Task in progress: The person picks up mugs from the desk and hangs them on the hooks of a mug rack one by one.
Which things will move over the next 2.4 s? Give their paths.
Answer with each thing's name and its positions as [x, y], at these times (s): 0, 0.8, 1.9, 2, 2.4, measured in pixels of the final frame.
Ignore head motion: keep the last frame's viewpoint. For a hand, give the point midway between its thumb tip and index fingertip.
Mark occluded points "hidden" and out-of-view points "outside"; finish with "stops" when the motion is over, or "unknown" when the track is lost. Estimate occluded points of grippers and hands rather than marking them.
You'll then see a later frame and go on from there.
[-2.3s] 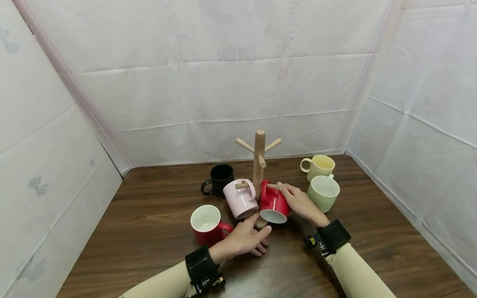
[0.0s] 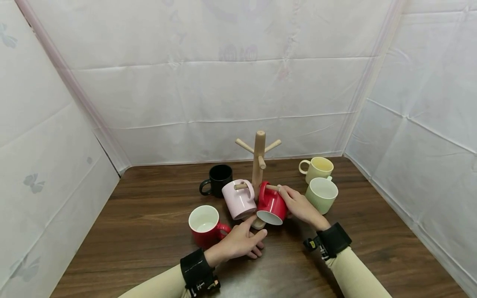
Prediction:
left hand: [258, 224] [260, 230] [243, 220] [238, 217] [219, 203]
right hand: [269, 189] [271, 190] [289, 170] [291, 168] [297, 163]

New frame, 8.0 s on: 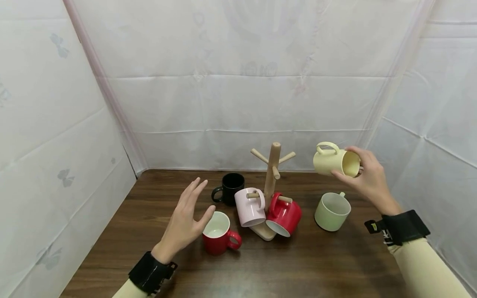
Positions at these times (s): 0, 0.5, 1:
pale yellow mug: [335, 162] [333, 168] [325, 179]
left hand: [203, 198] [210, 200] [225, 202]
right hand: [336, 162] [338, 171] [334, 184]

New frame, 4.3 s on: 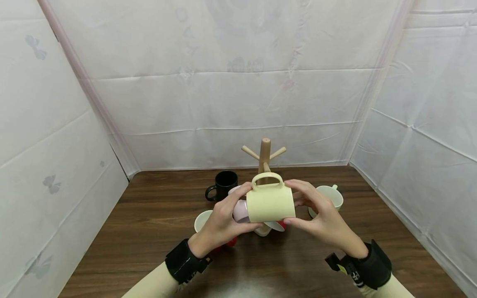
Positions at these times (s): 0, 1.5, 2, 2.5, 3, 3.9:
pale yellow mug: [270, 202] [268, 194] [268, 191] stops
left hand: [251, 208] [250, 200] [250, 197] [251, 194] [251, 194] [239, 191]
right hand: [281, 204] [278, 194] [277, 190] [276, 187] [276, 187] [278, 175]

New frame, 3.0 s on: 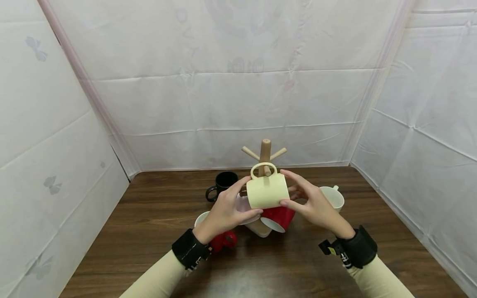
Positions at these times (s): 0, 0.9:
left hand: [251, 195] [239, 191]
right hand: [276, 188] [278, 176]

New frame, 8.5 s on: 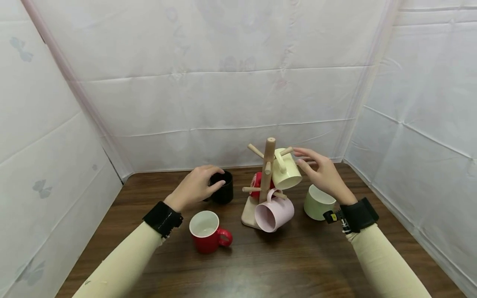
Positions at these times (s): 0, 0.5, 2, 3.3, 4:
black mug: [221, 188] [221, 188] [223, 189] [215, 177] [217, 171]
left hand: [218, 179] [219, 180] [224, 184] [211, 169] [203, 163]
right hand: [291, 156] [294, 159] [297, 166] [298, 169] [297, 171]

